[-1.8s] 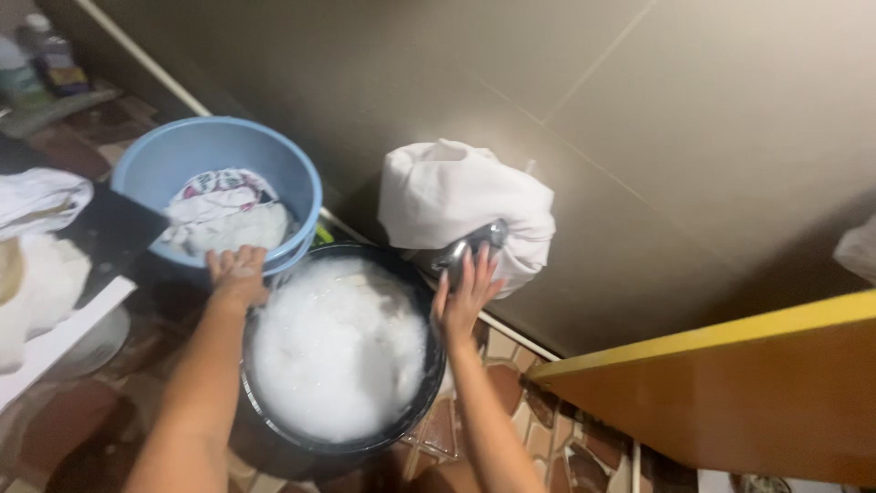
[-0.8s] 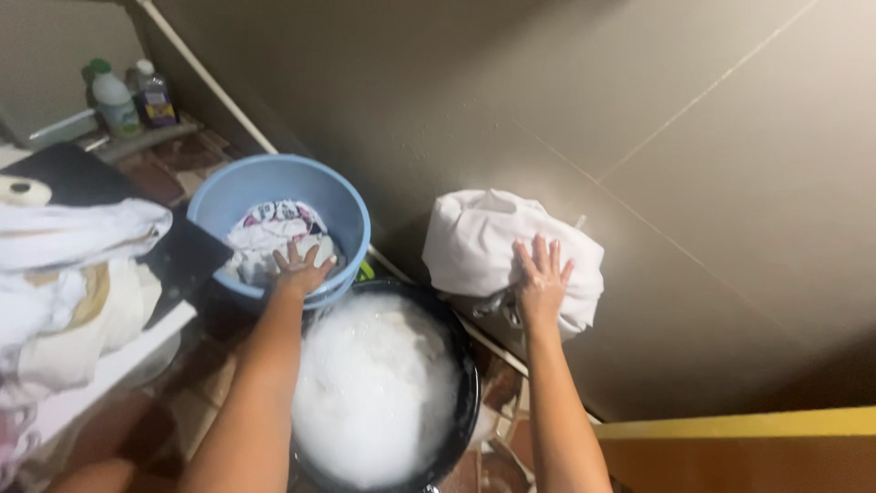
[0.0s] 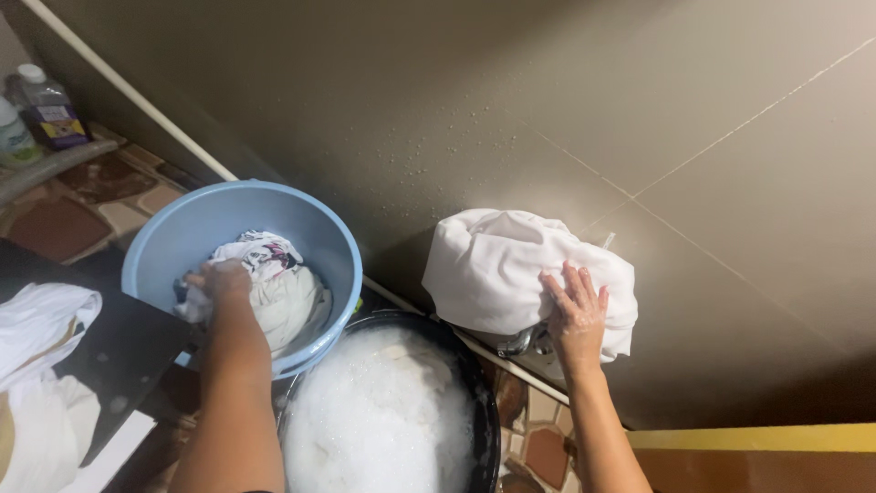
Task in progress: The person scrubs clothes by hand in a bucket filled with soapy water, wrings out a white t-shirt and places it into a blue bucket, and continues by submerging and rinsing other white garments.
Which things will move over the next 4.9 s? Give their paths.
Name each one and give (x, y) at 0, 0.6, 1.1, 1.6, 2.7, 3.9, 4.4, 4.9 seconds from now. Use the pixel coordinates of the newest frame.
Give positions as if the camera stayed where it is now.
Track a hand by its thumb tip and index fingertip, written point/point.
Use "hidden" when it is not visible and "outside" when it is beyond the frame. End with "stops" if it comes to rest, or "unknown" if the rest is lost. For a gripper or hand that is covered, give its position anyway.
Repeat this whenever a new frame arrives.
white t-shirt with pink and black print: (249, 257) (299, 299) outside (429, 472) (407, 476) outside (366, 462) outside
left hand: (240, 265)/(228, 258) (298, 284)/(285, 254) outside/(464, 476) (447, 472)/(441, 426) (355, 424)/(352, 424) (343, 421)/(350, 411) (339, 481)/(357, 452) (354, 434)/(367, 422)
right hand: (560, 300)/(545, 275) (549, 298)/(540, 275) (552, 299)/(540, 278) (548, 301)/(536, 280) (553, 298)/(541, 278) (401, 452)/(409, 429) (400, 467)/(391, 465) (526, 461)/(517, 453)

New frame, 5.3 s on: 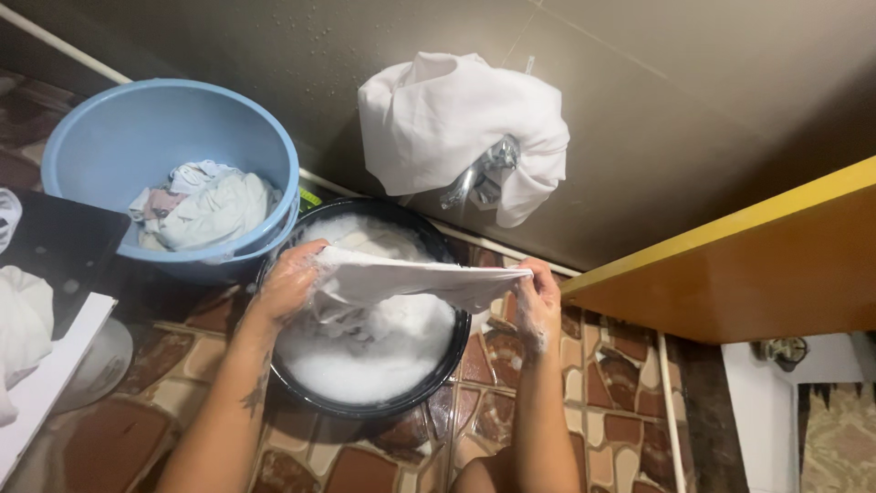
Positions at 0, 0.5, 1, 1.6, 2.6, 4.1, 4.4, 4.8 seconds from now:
white t-shirt with pink and black print: (397, 288) (372, 292) (367, 285) (347, 284) (391, 300) (335, 316) (335, 317) (327, 316)
left hand: (333, 266)/(338, 252) (317, 285)/(320, 274) (312, 298)/(317, 293) (295, 239)/(296, 227) (344, 274)/(355, 264) (374, 291)/(384, 295) (371, 293)/(382, 295) (365, 285)/(378, 289)
right hand: (521, 269)/(516, 269) (440, 298)/(440, 292) (402, 327)/(401, 322) (380, 311)/(390, 298) (425, 288)/(416, 291) (358, 314)/(362, 301) (360, 301)/(369, 286) (348, 306)/(363, 306)

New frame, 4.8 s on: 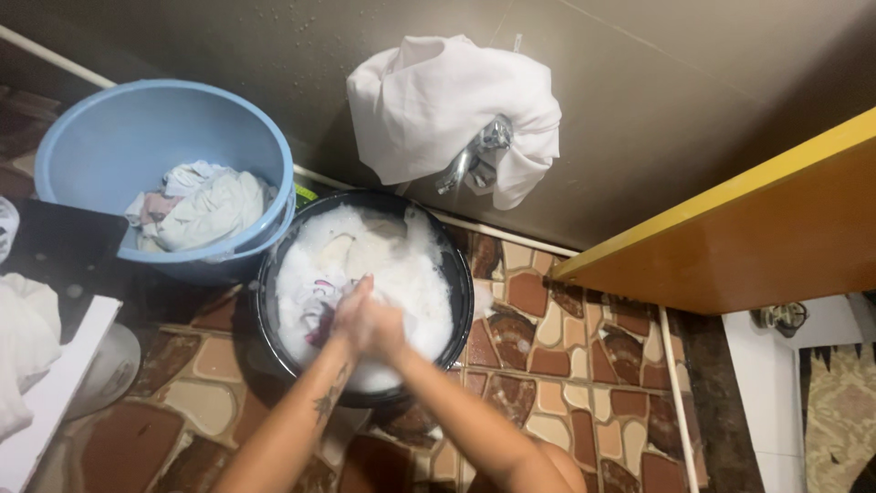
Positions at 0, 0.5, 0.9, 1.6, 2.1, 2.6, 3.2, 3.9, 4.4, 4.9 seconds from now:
white t-shirt with pink and black print: (335, 312) (388, 300) (342, 318) (390, 294) (388, 288) (345, 308) (382, 287) (355, 295) (374, 294) (363, 294)
left hand: (369, 279)/(382, 282) (342, 265)/(357, 280) (376, 286)/(387, 297) (387, 306)/(378, 287) (350, 263)/(353, 258) (365, 278)/(378, 287) (350, 278)/(357, 263) (362, 342)/(362, 342) (383, 245)/(405, 263) (385, 255)/(402, 261)
right hand: (355, 300)/(369, 300) (415, 294)/(402, 268) (364, 293)/(380, 278) (434, 241)/(439, 262) (440, 273)/(431, 259) (367, 296)/(370, 291) (435, 290)/(432, 281) (440, 345)/(440, 334) (397, 307)/(408, 274) (391, 229)/(403, 237)

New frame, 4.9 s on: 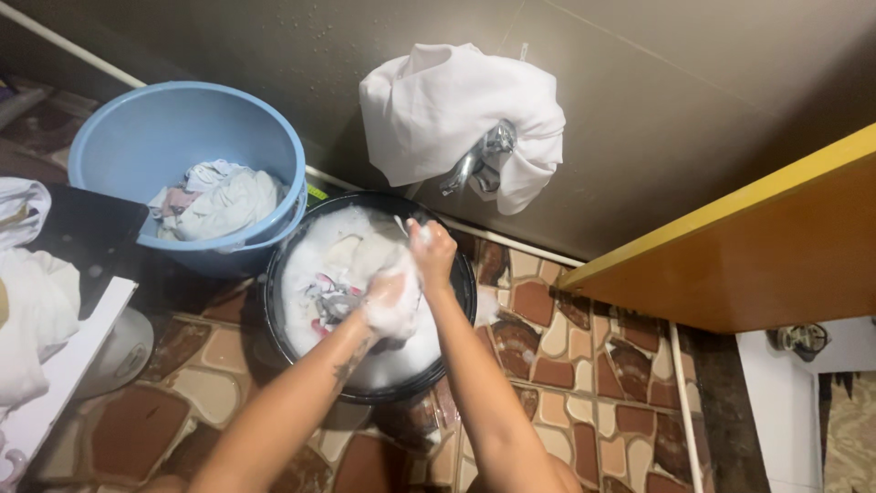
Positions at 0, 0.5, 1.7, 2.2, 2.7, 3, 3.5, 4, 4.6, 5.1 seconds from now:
white t-shirt with pink and black print: (372, 294) (352, 295) (395, 275) (393, 293) (392, 298) (403, 282) (384, 310) (408, 294) (410, 297) (369, 303)
left hand: (396, 258)/(412, 265) (385, 265)/(374, 263) (361, 237)/(370, 225) (406, 230)/(418, 240) (394, 235)/(404, 240) (363, 210)/(373, 228) (407, 240)/(417, 260) (409, 242)/(423, 253) (415, 247)/(422, 265) (410, 250)/(423, 254)
right hand: (403, 232)/(414, 241) (366, 327)/(370, 287) (472, 235)/(467, 240) (419, 210)/(424, 221) (409, 238)/(412, 238) (444, 258)/(444, 260) (406, 243)/(411, 251) (424, 234)/(423, 245) (420, 235)/(423, 251) (396, 268)/(395, 275)

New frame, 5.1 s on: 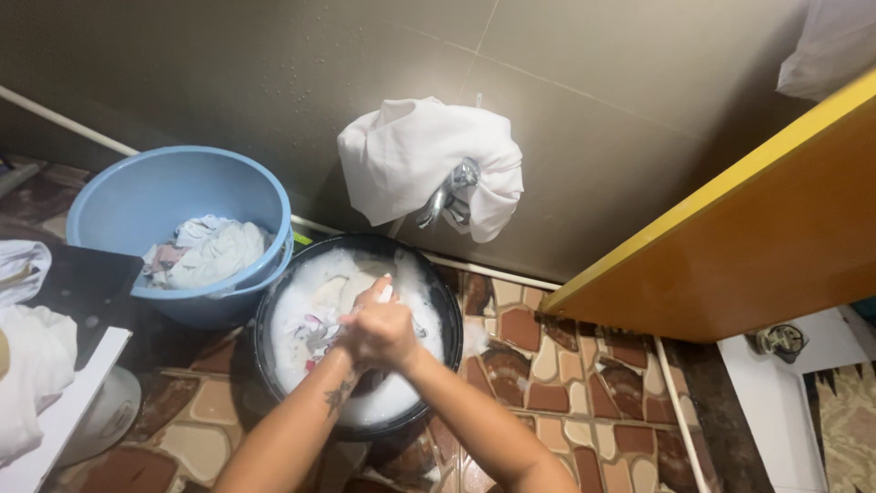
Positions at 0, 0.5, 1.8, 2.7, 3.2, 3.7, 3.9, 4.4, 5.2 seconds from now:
white t-shirt with pink and black print: (349, 336) (385, 325) (386, 305) (394, 298) (381, 324) (374, 320) (376, 308) (356, 339) (378, 312)
left hand: (389, 283)/(401, 286) (379, 267)/(395, 276) (364, 254)/(366, 254) (374, 289)/(377, 278) (360, 248)/(370, 267) (378, 278)/(396, 273) (367, 299)/(377, 293) (387, 267)/(394, 286) (387, 309)/(400, 300)
right hand: (370, 297)/(370, 304) (401, 261)/(411, 273) (447, 238)/(446, 251) (470, 218)/(463, 221) (426, 259)/(415, 255) (403, 250)/(411, 262) (429, 255)/(429, 260) (394, 266)/(400, 265) (420, 252)/(405, 244)

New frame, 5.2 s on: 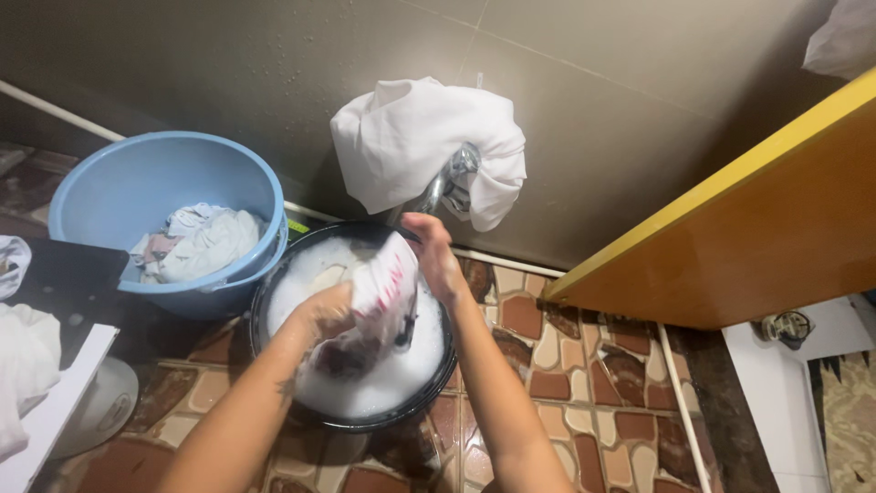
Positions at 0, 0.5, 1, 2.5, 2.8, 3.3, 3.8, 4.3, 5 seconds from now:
white t-shirt with pink and black print: (376, 301) (373, 287) (355, 306) (387, 270) (398, 274) (380, 289) (393, 274) (401, 254) (439, 262)
left hand: (386, 298)/(399, 288) (321, 266)/(333, 273) (372, 266)/(382, 269) (395, 217)/(403, 224) (402, 225)/(410, 232) (397, 223)/(403, 236) (403, 245)/(398, 233) (366, 212)/(363, 214) (392, 229)/(395, 231)
right hand: (419, 239)/(403, 231) (429, 253)/(413, 240) (374, 248)/(378, 257) (400, 208)/(403, 220) (410, 202)/(419, 216) (385, 241)/(398, 251) (459, 179)/(464, 196) (518, 131)/(508, 154) (629, 107)/(596, 119)

